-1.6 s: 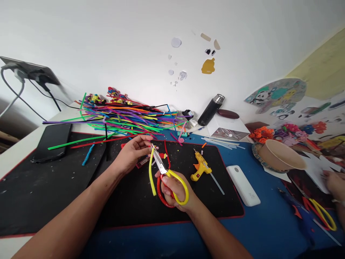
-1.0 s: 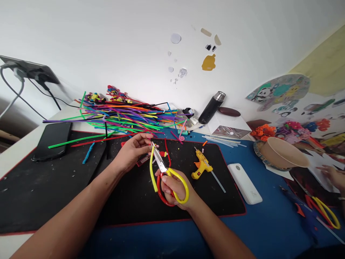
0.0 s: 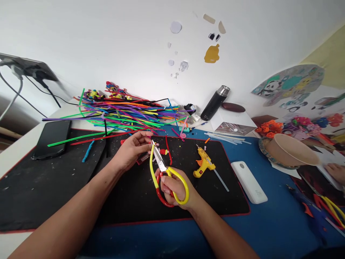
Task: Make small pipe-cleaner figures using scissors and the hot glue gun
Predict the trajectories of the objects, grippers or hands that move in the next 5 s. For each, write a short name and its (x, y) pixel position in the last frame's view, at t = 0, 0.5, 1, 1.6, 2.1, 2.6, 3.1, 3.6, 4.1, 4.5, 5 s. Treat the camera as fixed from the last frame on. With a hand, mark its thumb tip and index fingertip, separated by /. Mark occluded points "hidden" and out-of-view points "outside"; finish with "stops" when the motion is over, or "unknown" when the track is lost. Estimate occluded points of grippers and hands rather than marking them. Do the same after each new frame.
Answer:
scissors with red and yellow handles: (166, 173) (166, 173) (166, 174) (166, 174) (166, 174) (180, 157) (175, 144) stops
yellow pipe cleaner: (151, 166) (151, 166) (153, 168) (154, 166) (150, 185) stops
small red and yellow pipe-cleaner figure: (151, 143) (152, 143) (152, 144) (153, 144) (154, 142) (152, 139) (150, 137) (154, 139) (156, 141) (158, 144) (159, 145)
left hand: (156, 146)/(152, 135) (156, 146)/(153, 135) (156, 146)/(153, 135) (157, 146)/(154, 136) (155, 143)/(153, 135) (152, 140)/(152, 135) (150, 138)/(150, 136) (155, 141)/(152, 138) (157, 144)/(154, 139) (159, 146)/(155, 140) (160, 148)/(157, 143)
right hand: (160, 178)/(155, 177) (159, 178)/(154, 177) (158, 179)/(156, 178) (158, 178)/(157, 180) (160, 179)/(153, 177) (171, 154)/(173, 151) (175, 145)/(176, 143) (154, 140)/(155, 139) (156, 143)/(157, 144) (159, 146)/(159, 146) (159, 145)/(159, 147)

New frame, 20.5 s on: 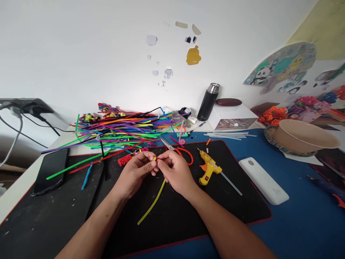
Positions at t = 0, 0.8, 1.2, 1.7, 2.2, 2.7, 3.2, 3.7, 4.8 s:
left hand: (157, 162)/(156, 158) (153, 159)/(157, 151) (154, 162)/(159, 154) (155, 160)/(154, 157) stops

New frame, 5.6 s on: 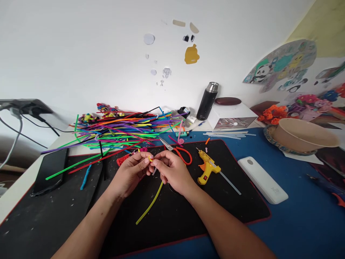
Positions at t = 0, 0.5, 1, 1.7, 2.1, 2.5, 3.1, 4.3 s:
yellow pipe cleaner: (152, 202) (152, 202) (152, 202) (150, 201) (149, 201) (140, 195) (126, 189) (121, 193)
small red and yellow pipe-cleaner figure: (150, 159) (150, 158) (140, 150) (131, 146) (126, 144) (126, 144) (115, 140) (118, 142)
left hand: (151, 159)/(152, 158) (150, 158)/(151, 157) (140, 151)/(143, 151) (130, 146)/(134, 147) (124, 144)/(126, 146) (123, 144)/(126, 144) (116, 142)/(119, 141) (116, 143)/(122, 142)
right hand: (152, 160)/(155, 162) (154, 159)/(155, 161) (168, 149)/(169, 153) (166, 176)/(165, 173) (167, 176)/(166, 177) (167, 178)/(167, 180) (150, 167)/(148, 168) (138, 163)/(138, 161)

